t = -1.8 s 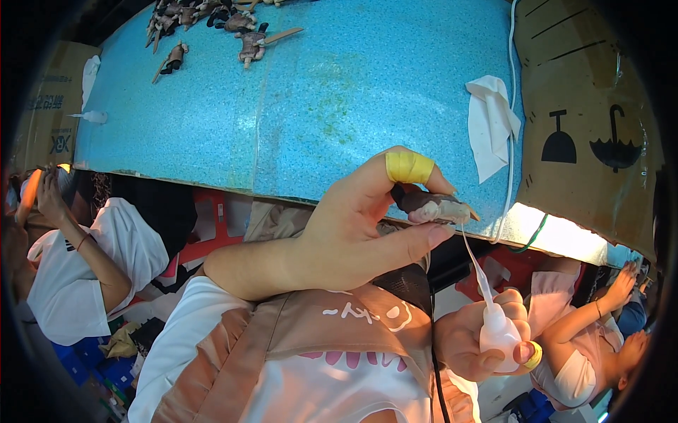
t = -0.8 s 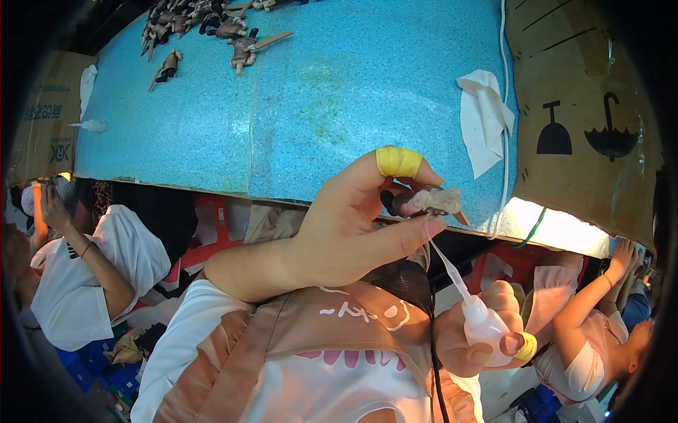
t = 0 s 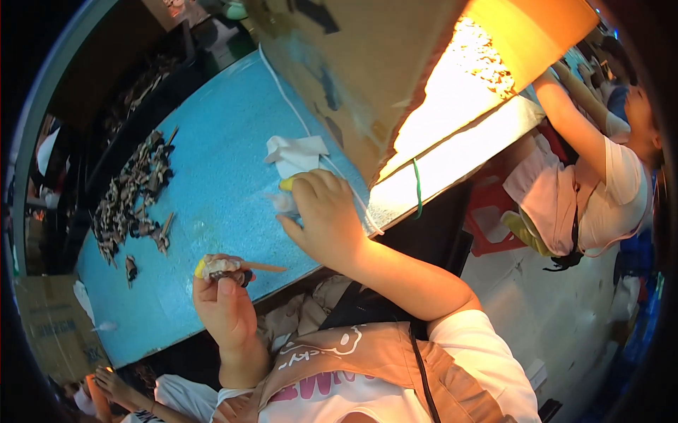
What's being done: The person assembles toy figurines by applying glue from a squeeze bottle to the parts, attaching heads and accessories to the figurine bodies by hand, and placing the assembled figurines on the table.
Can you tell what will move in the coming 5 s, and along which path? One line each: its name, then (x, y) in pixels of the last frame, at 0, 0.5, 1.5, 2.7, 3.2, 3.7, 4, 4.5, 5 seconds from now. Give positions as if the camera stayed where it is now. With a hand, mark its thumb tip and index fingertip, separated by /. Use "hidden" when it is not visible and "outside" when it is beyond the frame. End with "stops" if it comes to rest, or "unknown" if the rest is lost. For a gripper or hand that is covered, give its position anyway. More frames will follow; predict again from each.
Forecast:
brown toy figurine with sword: (227, 270) (228, 263) (311, 265) (311, 286) (313, 285) (310, 268) (324, 270) (323, 281) (324, 282)
small beige figurine head piece: hidden hidden (355, 236) (329, 282) (323, 294) (319, 263) (316, 246) (315, 260) (319, 261)
left hand: (229, 283)/(220, 254) (225, 279)/(224, 247) (311, 285)/(309, 249) (309, 306)/(314, 268) (308, 302)/(306, 266) (302, 285)/(307, 254) (322, 302)/(310, 241) (325, 321)/(314, 253) (329, 324)/(312, 255)
right hand: (288, 213)/(290, 183) (396, 64)/(399, 58) (363, 250)/(358, 214) (323, 304)/(332, 292) (331, 287)/(326, 271) (329, 294)/(324, 259) (326, 300)/(320, 235) (329, 312)/(324, 244) (333, 318)/(325, 249)

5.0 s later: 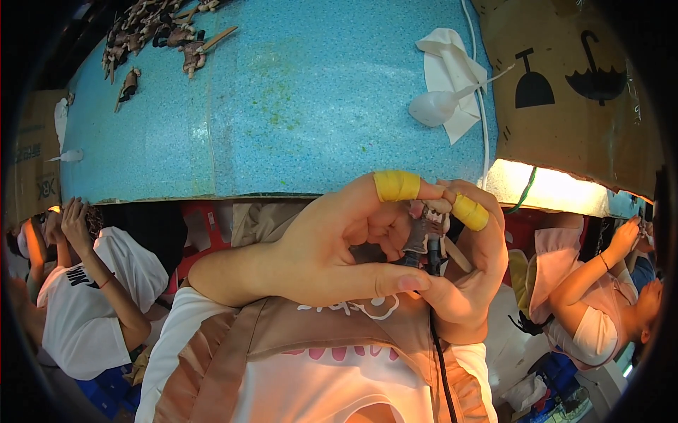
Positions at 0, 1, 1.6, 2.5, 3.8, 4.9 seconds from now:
translucent glue squeeze bottle: (434, 107) (434, 107) (434, 107) (426, 106) (464, 174) (493, 276)
brown toy figurine with sword: (427, 233) (398, 233) (386, 224) hidden hidden hidden
small beige figurine head piece: (436, 205) (396, 230) (382, 222) hidden hidden hidden
brown toy figurine with sword: (193, 56) (193, 56) (193, 56) (193, 56) (181, 143) (409, 178)
left hand: (404, 288)/(429, 191) (401, 247)/(419, 154) (390, 236)/(408, 153) outside (189, 159)/(165, 113) (400, 213)/(413, 159)
right hand: (405, 279)/(450, 195) (409, 239)/(421, 208) (402, 237)/(412, 203) (415, 115)/(428, 86) (441, 182)/(482, 145) (490, 312)/(523, 244)

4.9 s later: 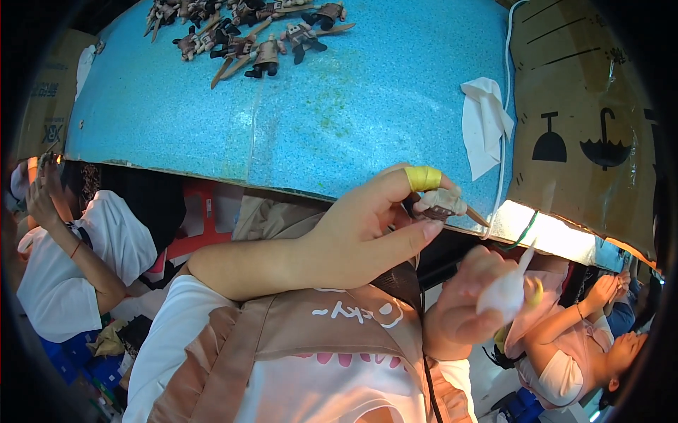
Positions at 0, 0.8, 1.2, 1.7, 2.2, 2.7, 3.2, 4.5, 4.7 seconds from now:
translucent glue squeeze bottle: (502, 295) (473, 322) (475, 325) (478, 324) (482, 317) (482, 321) (478, 314) (460, 140) (460, 140)
brown toy figurine with sword: (438, 204) (437, 209) (436, 208) (434, 205) (433, 204) (431, 198) (432, 198) (360, 154) (361, 178)
left hand: (428, 233)/(448, 189) (425, 230)/(451, 196) (424, 229)/(450, 193) (423, 225)/(448, 193) (422, 226)/(446, 189) (422, 220)/(443, 182) (424, 222)/(441, 178) (373, 172)/(382, 135) (374, 196)/(380, 156)
right hand: (493, 327)/(525, 273) (472, 348)/(488, 335) (471, 358)/(488, 342) (478, 352)/(490, 335) (487, 347)/(498, 330) (488, 351)/(497, 331) (482, 346)/(491, 326) (557, 143)/(561, 140) (555, 148)/(550, 150)

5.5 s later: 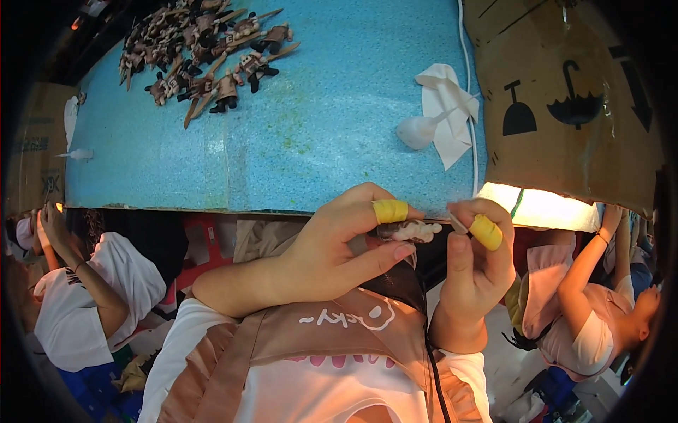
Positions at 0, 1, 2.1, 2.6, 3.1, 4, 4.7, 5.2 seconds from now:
brown toy figurine with sword: (407, 231) (408, 232) (404, 234) (412, 222) (414, 238) (409, 236) (370, 220) hidden
small beige figurine head piece: (458, 223) (428, 237) (407, 251) (420, 200) (420, 214) (420, 237) (367, 216) hidden
left hand: (399, 248)/(414, 216) (394, 249)/(418, 216) (385, 250)/(415, 217) (398, 252)/(408, 185) (398, 285)/(416, 204) (397, 265)/(407, 172) (368, 237)/(391, 178) (258, 29)/(239, 9)
right hand: (453, 229)/(463, 210) (412, 250)/(439, 239) (415, 246)/(432, 238) (393, 258)/(432, 194) (394, 279)/(428, 205) (401, 260)/(424, 213) (387, 253)/(408, 217) (408, 153)/(434, 117)

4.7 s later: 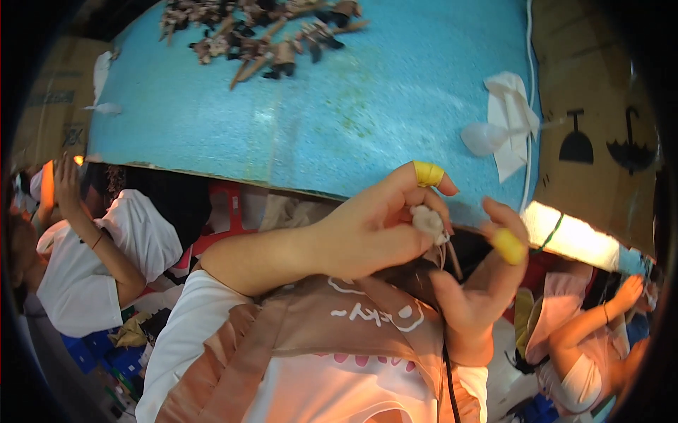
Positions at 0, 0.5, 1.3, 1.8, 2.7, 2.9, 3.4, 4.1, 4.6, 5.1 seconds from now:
translucent glue squeeze bottle: (484, 139) (485, 143) (511, 332) (495, 337) (499, 338) (497, 335) (503, 335) (497, 334) (500, 330) (480, 148)
brown toy figurine with sword: (282, 57) (282, 57) (472, 212) (468, 214) (462, 209) (462, 210) (464, 208) (463, 204) (458, 199) (412, 162)
left hand: (425, 244)/(456, 185) outside (465, 226)/(485, 185) (460, 241)/(484, 201) (457, 239)/(482, 198) (456, 238)/(481, 196) (457, 235)/(479, 190) (457, 229)/(476, 179) (455, 222)/(469, 169) (409, 184)/(414, 132)
right hand: (432, 260)/(464, 228) (467, 160)/(499, 129) (486, 363)/(528, 331) (485, 359)/(504, 343) (491, 367)/(512, 349) (489, 359)/(513, 342) (495, 357)/(516, 342) (488, 363)/(508, 343) (495, 349)/(511, 337) (472, 157)/(497, 139)

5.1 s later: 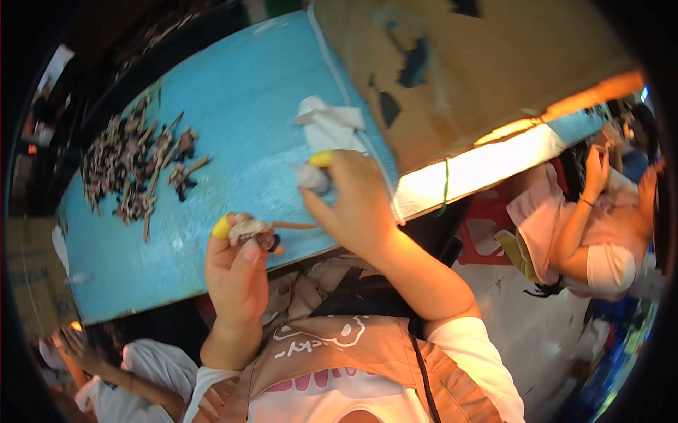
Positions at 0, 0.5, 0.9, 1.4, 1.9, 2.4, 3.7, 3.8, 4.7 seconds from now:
brown toy figurine with sword: (252, 233) (246, 228) (253, 231) (262, 234) (260, 235) (271, 236) (336, 265) stops
left hand: (253, 250)/(243, 211) (239, 239)/(234, 206) unknown
right hand: (312, 188)/(318, 161) (455, 93)/(457, 87) (433, 81)/(439, 74) (441, 80)/(447, 75) (442, 84)/(445, 80) (460, 68)/(461, 66) (345, 271)/(338, 240) (346, 272)/(344, 246) (345, 278)/(362, 259)

